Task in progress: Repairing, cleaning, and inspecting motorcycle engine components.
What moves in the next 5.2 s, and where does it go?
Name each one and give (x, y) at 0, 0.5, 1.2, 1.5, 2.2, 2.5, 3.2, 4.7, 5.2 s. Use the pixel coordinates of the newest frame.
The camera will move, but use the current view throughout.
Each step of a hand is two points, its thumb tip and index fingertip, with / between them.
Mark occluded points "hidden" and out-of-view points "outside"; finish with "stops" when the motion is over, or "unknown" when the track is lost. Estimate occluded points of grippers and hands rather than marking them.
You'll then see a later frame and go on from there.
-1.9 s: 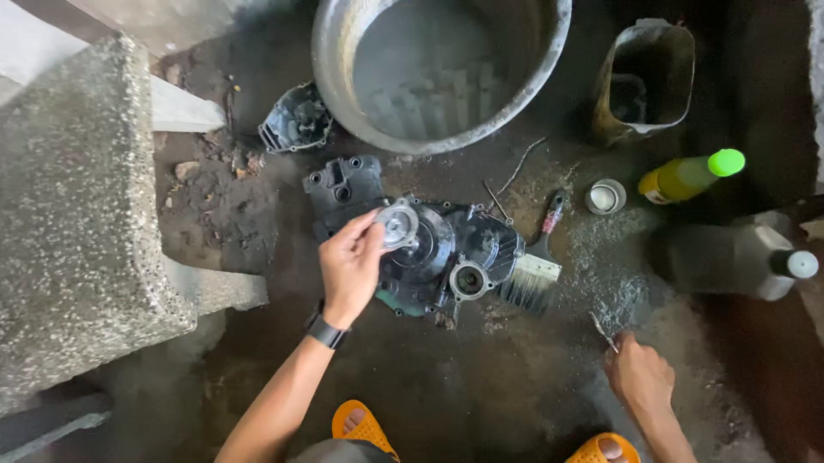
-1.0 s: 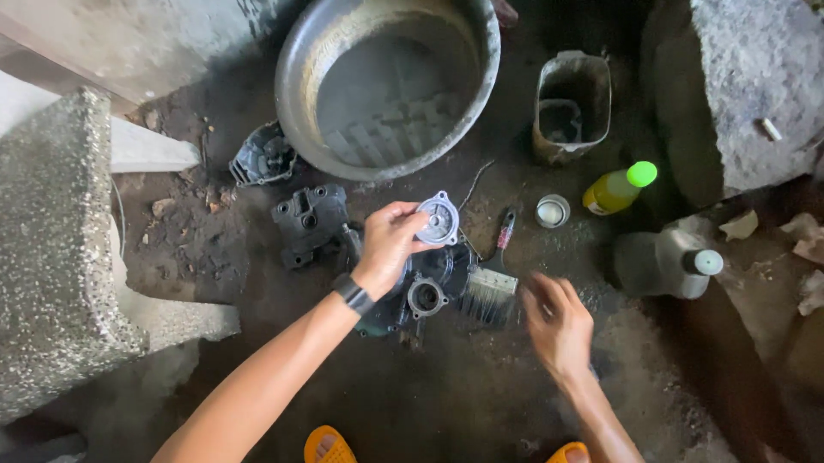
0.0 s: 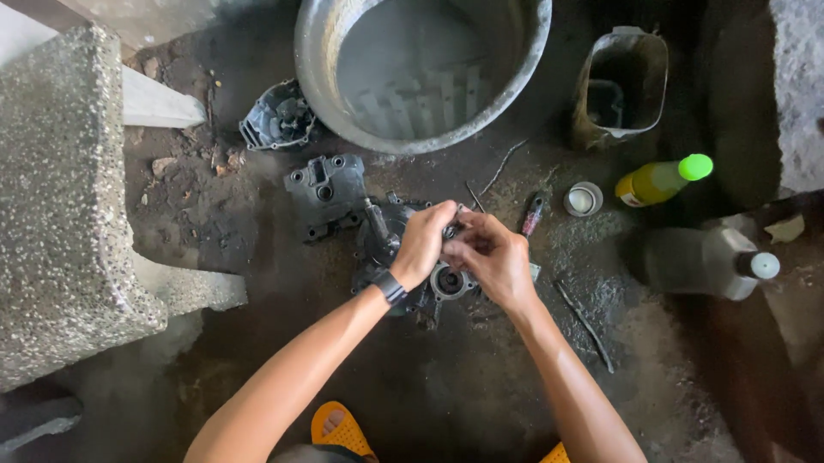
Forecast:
small round silver metal cover: (453, 231) (453, 216) (516, 105) (496, 54) (516, 101) (607, 207) (598, 217) stops
translucent plastic bottle with pale cap: (704, 261) (704, 261) (704, 261) (704, 261) (769, 265) (736, 248) (774, 316) (730, 280) (760, 315)
left hand: (446, 206)/(464, 221) (447, 183)/(476, 196) (526, 58)/(538, 91) (492, 14)/(513, 33) (525, 65)/(529, 83) (621, 198)/(623, 203) (589, 189)/(617, 206) (585, 192)/(615, 206) (585, 192)/(612, 199)
right hand: (454, 242)/(461, 231) (584, 346)/(604, 331) (614, 336)/(625, 336) (692, 330)/(744, 326) (749, 278)/(791, 279) (706, 293)/(760, 243) (710, 296)/(715, 281) (697, 321)/(727, 286) (725, 321)/(767, 319)

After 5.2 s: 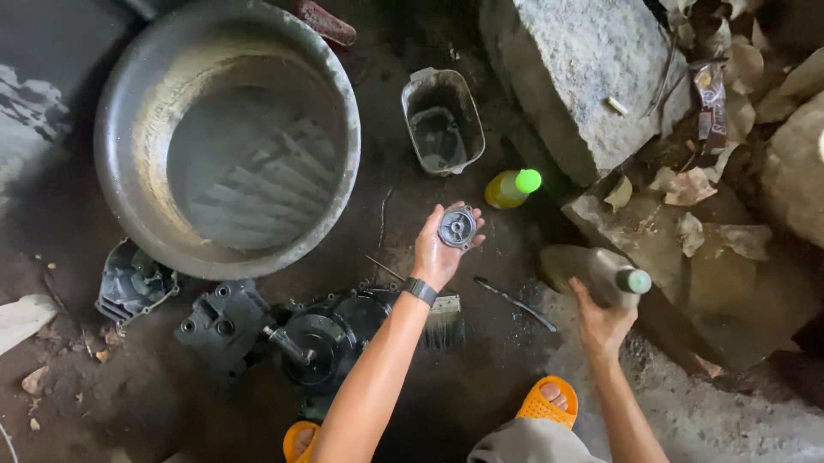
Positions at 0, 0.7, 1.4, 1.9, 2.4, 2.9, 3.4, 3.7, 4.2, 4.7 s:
small round silver metal cover: (456, 228) (455, 227) (453, 226) (456, 231) (456, 234) (451, 235) (450, 235) (450, 231) (445, 234) (444, 239)
dirty toothbrush: (515, 302) (515, 302) (469, 254) (471, 254) (468, 257) (460, 260) (467, 256) (468, 263) (456, 266) (454, 270)
left hand: (436, 206)/(461, 203) (432, 206)/(461, 203) (440, 208)/(453, 206) (450, 212)/(465, 219) (446, 212)/(458, 216) (446, 214)/(459, 220) (446, 217)/(460, 220) (439, 212)/(454, 212) (423, 214)/(457, 210) (425, 219)/(456, 219)
right hand: (576, 281)/(603, 266) (522, 318)/(530, 305) (479, 280)/(474, 260) (481, 276)/(477, 259) (479, 291)/(473, 265) (471, 291)/(468, 265) (483, 292)/(477, 260) (478, 285)/(478, 270) (469, 289)/(465, 270) (469, 291)/(465, 277)

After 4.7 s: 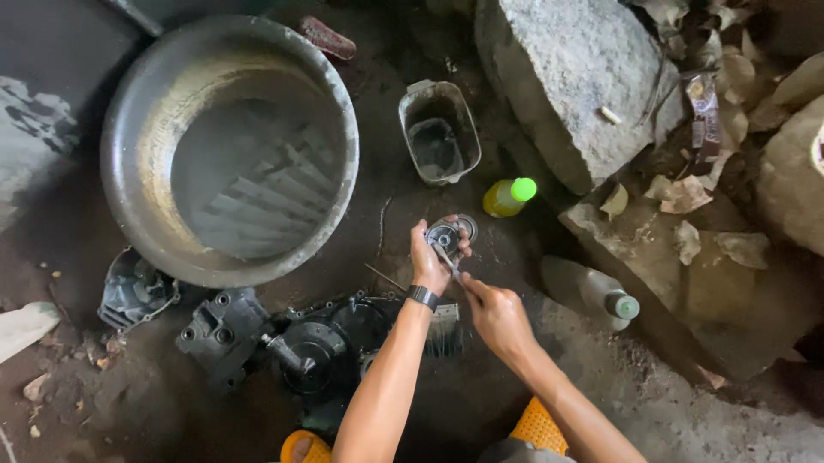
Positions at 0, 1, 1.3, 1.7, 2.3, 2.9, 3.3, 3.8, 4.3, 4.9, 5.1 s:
dirty toothbrush: (453, 270) (483, 256) (470, 257) (471, 258) (465, 243) (465, 246) (475, 250) (461, 256) (463, 242) stops
left hand: (424, 219)/(455, 219) (419, 213)/(448, 215) (423, 208)/(457, 223) (429, 204)/(459, 228) (433, 209)/(465, 227) (427, 205)/(458, 223) (437, 207)/(445, 219) (427, 203)/(438, 207) stops
right hand: (468, 291)/(464, 276) (494, 278)/(494, 257) (483, 279)/(479, 262) (486, 278)/(484, 261) (475, 265)/(473, 249) (476, 265)/(474, 252) (484, 271)/(483, 256) (471, 281)/(468, 263) (472, 262)/(471, 246) (472, 262)/(471, 256) (474, 256)/(472, 247)

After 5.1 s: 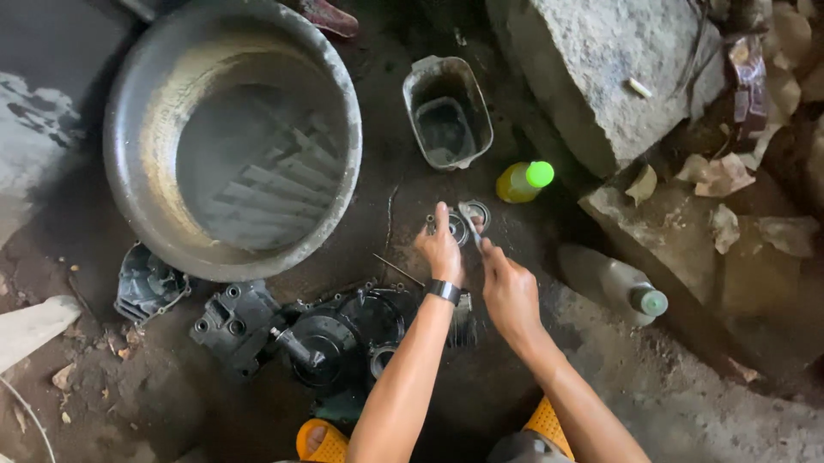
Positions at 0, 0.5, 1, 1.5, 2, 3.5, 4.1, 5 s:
dirty toothbrush: (478, 238) (481, 243) (471, 260) (467, 252) (474, 238) (459, 261) (462, 267) (459, 251)
left hand: (440, 203)/(452, 208) (441, 202)/(454, 207) (433, 201)/(449, 205) (428, 196)/(440, 197) (434, 204)/(445, 202) (428, 199)/(461, 192) (432, 203)/(473, 193) (429, 203)/(480, 204)
right hand: (487, 258)/(485, 248) (491, 265)/(488, 250) (483, 282)/(481, 268) (479, 277)/(476, 255) (484, 262)/(482, 245) (471, 278)/(469, 263) (473, 284)/(469, 263) (473, 276)/(470, 260)

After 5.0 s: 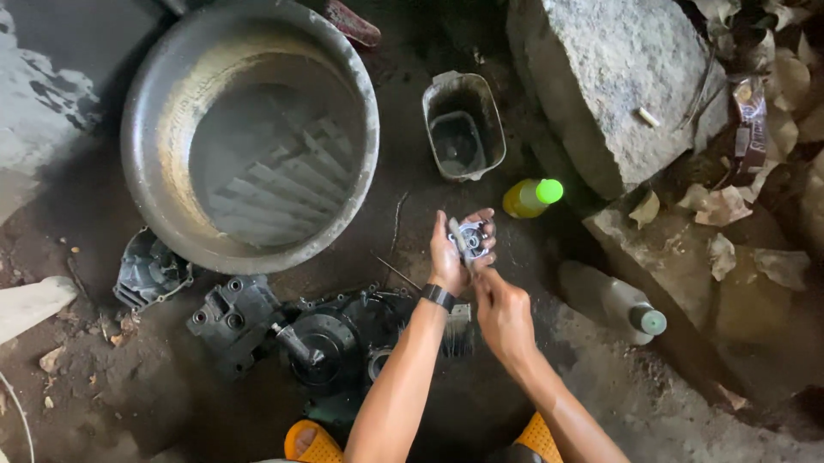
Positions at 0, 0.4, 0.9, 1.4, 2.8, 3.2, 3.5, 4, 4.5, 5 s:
small round silver metal cover: (470, 240) (449, 232) (458, 237) (445, 230) (450, 242) (447, 236) (451, 242) (454, 242) (449, 241) (447, 239)
dirty toothbrush: (467, 257) (465, 275) (466, 270) (479, 270) (468, 272) (463, 278) (465, 275) (462, 276) (467, 273) (487, 269)
left hand: (439, 210)/(489, 214) (411, 203)/(467, 202) (419, 209)/(472, 213) (402, 207)/(455, 204) (432, 221)/(455, 221) (429, 212)/(456, 210) (433, 211)/(465, 214) (434, 216)/(468, 219) (435, 216)/(469, 222) (424, 209)/(462, 215)
right hand: (479, 282)/(477, 267) (478, 299)/(476, 281) (477, 292)/(476, 276) (493, 296)/(491, 274) (479, 294)/(478, 280) (476, 306)/(473, 284) (479, 298)/(474, 278) (475, 298)/(474, 280) (487, 302)/(478, 280) (500, 300)/(500, 278)

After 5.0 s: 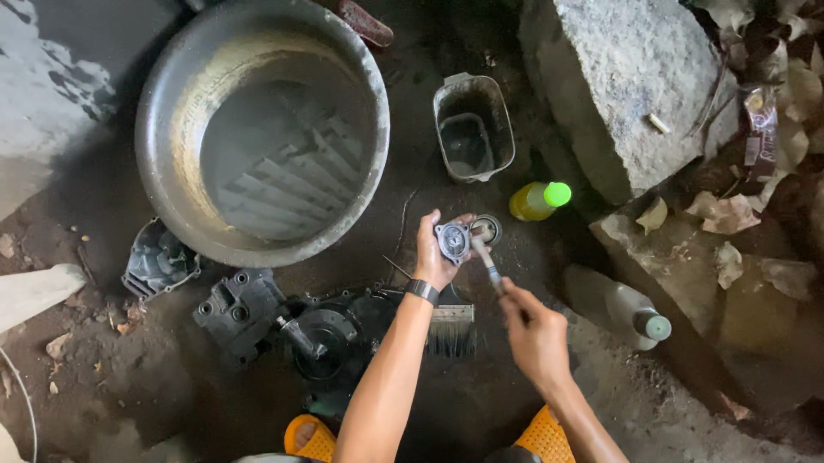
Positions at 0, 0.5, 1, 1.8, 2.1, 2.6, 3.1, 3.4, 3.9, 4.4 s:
dirty toothbrush: (492, 271) (500, 265) (481, 266) (483, 270) (484, 253) (480, 247) (481, 256) (486, 249) (466, 272) (468, 270)
left hand: (431, 210)/(469, 217) (454, 222)/(470, 222) (449, 210)/(472, 233) (447, 205)/(468, 225) (460, 211)/(477, 230) (453, 209)/(465, 223) (436, 209)/(452, 217) (438, 212)/(450, 220) (433, 207)/(446, 213) (435, 207)/(453, 213)
right hand: (505, 303)/(505, 282) (508, 291)/(511, 271) (495, 291)/(490, 274) (496, 293)/(495, 278) (494, 275)/(495, 260) (490, 268)/(491, 252) (490, 280)/(491, 261) (492, 271)/(493, 256) (478, 299)/(476, 281) (476, 298)/(475, 281)

